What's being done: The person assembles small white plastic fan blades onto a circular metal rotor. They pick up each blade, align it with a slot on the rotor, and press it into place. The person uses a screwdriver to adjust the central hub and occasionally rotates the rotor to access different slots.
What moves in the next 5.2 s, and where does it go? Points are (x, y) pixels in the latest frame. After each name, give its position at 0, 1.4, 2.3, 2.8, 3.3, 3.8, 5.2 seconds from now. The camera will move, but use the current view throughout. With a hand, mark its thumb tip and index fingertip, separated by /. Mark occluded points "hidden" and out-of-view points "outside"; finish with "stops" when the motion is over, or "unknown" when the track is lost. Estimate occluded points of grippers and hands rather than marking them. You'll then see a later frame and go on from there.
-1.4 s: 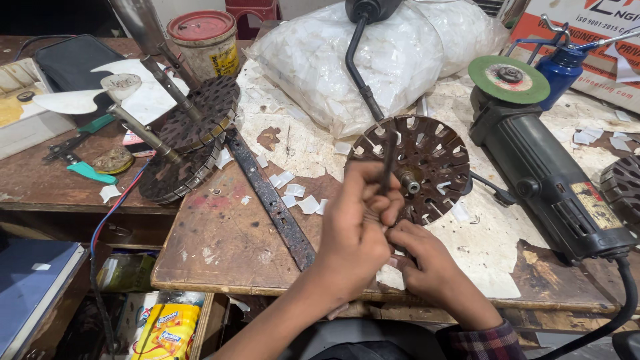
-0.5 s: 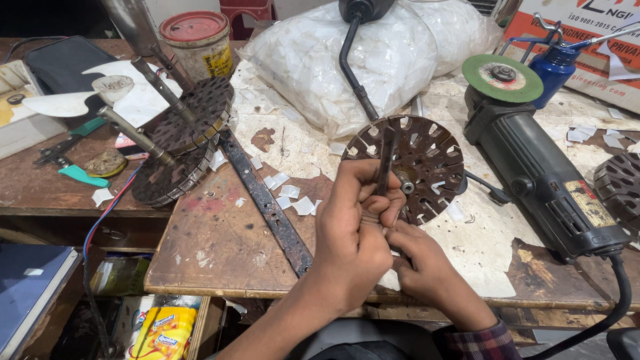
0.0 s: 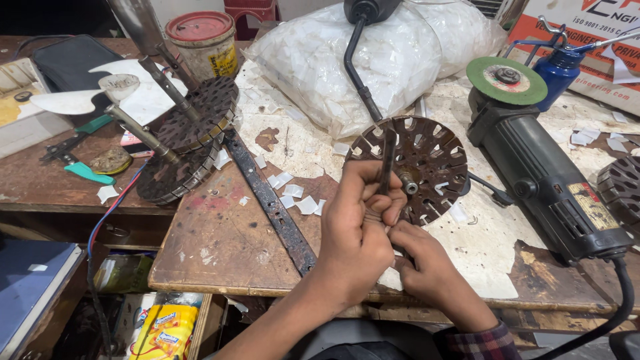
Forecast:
left hand: (376, 210)/(393, 184) (377, 211)/(391, 188) (378, 198)/(392, 178) (374, 196)/(384, 178) (377, 206)/(393, 180) (373, 206)/(385, 180) (370, 209)/(385, 178)

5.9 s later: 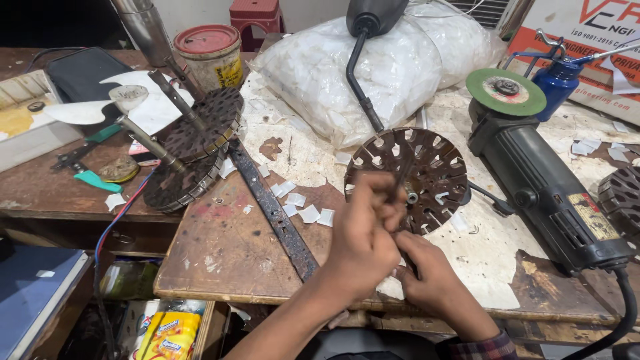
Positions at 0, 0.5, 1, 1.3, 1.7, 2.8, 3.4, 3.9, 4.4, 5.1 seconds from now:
green-handled screwdriver: (391, 199) (401, 206) (386, 205) (343, 202) (301, 169) (281, 193) (265, 199) stops
small white plastic piece: hidden hidden hidden hidden (373, 260) (391, 256) (385, 261) (387, 262) (387, 257) (408, 236)
left hand: (381, 221)/(401, 188) (387, 232)/(403, 199) (379, 224)/(390, 196) (356, 218)/(354, 191) (302, 177)/(309, 147) (301, 177)/(304, 170) (289, 186)/(294, 172) (362, 276)/(374, 256) (367, 275)/(379, 248) (403, 246)/(400, 238)
right hand: (392, 272)/(386, 240) (393, 272)/(388, 241) (400, 265)/(385, 235) (390, 272)/(381, 241) (385, 273)/(374, 245) (397, 267)/(395, 259) (392, 268)/(389, 260) (389, 276)/(392, 262) (400, 269)/(388, 251) (420, 249)/(417, 236)

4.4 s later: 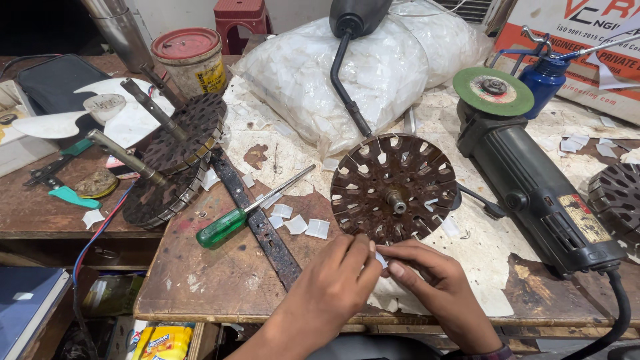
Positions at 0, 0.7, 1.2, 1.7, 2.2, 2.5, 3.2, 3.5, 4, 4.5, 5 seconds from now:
small white plastic piece: (380, 260) (401, 238) (406, 241) (407, 241) (415, 253) (421, 243) (428, 234) (414, 245) (408, 249) stops
left hand: (360, 280)/(372, 252) (396, 249)/(392, 241) (401, 246)/(398, 241) (401, 247)/(398, 243) (397, 271)/(429, 248) (394, 268)/(408, 252) (423, 251)/(418, 249) (416, 260)/(410, 262) (403, 252)/(407, 242) (403, 253)/(408, 252) (404, 252)/(408, 253)
right hand: (393, 272)/(381, 254) (413, 250)/(410, 237) (413, 251)/(413, 237) (415, 252)/(413, 240) (432, 255)/(430, 252) (430, 254)/(428, 244) (446, 250)/(432, 236) (424, 255)/(415, 247) (412, 251)/(405, 252) (416, 249)/(405, 254) (418, 247)/(404, 254)

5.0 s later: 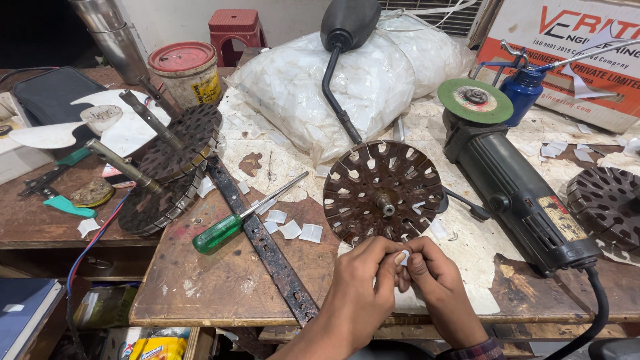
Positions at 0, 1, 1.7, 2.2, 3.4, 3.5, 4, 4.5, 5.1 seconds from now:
small white plastic piece: (403, 257) (395, 249) (404, 253) (405, 256) (418, 262) (420, 263) (412, 248) (402, 259) (418, 237)
left hand: (395, 256)/(400, 257) (389, 256)/(387, 257) (399, 256)/(401, 258) (400, 260)/(404, 250) (396, 281)/(403, 272) (401, 284)/(406, 277) (400, 287)/(409, 268) (394, 261)/(402, 253) (406, 248)/(413, 230)
right hand: (410, 251)/(397, 259) (409, 256)/(400, 251) (419, 257)/(409, 251) (417, 260)/(409, 256) (422, 261)/(418, 254) (423, 265)/(418, 260) (420, 265)/(412, 260) (411, 259)/(398, 256) (428, 245)/(438, 227)

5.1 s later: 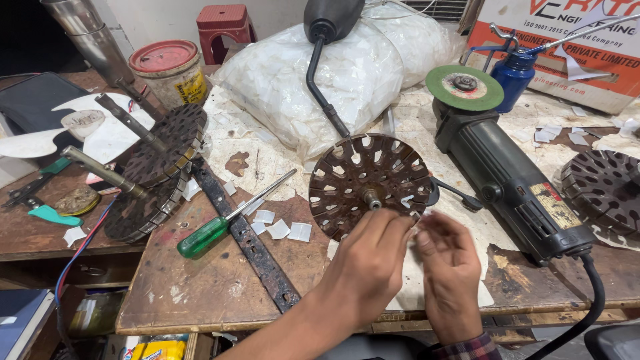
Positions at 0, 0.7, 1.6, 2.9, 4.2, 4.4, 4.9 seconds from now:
round slotted metal rotor: (370, 189) (360, 189) (354, 187) (356, 187) (358, 191) stops
small white plastic piece: (413, 229) (375, 179) hidden hidden (383, 173) stops
left hand: (401, 240)/(407, 222) (377, 187)/(378, 176) (369, 176)/(372, 162) (361, 174)/(377, 156) (382, 172)/(398, 148) (381, 172)/(398, 151) (379, 178)/(398, 153)
right hand: (425, 236)/(434, 217) (401, 230)/(409, 204) (401, 232)/(406, 192) (396, 243)/(409, 211) (389, 218)/(402, 174) stops

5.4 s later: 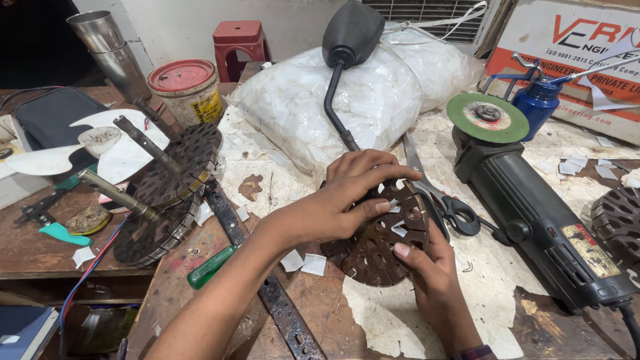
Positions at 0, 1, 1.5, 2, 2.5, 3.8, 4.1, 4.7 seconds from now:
green-handled screwdriver: (240, 247) (246, 241) (217, 222) (263, 224) (277, 212) (332, 207) (310, 208) (224, 229)
round slotted metal rotor: (374, 227) (372, 216) (368, 210) (367, 208) (367, 208) (371, 208) (366, 210) (360, 211)
small white plastic piece: (394, 205) (395, 197) (386, 186) (384, 184) (382, 182) (386, 181) (378, 183) (374, 186)
left hand: (390, 209)/(418, 176) (255, 251)/(241, 227) (190, 272)/(205, 216) (216, 269)/(267, 203) (219, 255)/(279, 189) (340, 209)/(373, 163) (285, 228)/(329, 184) (198, 264)/(224, 212)
right hand: (402, 249)/(398, 209) (387, 234)/(388, 212) (382, 228)/(382, 208) (379, 228)/(381, 204) (381, 227)/(381, 201) (383, 230)/(385, 203) (376, 234)/(383, 198) (368, 236)/(387, 193)

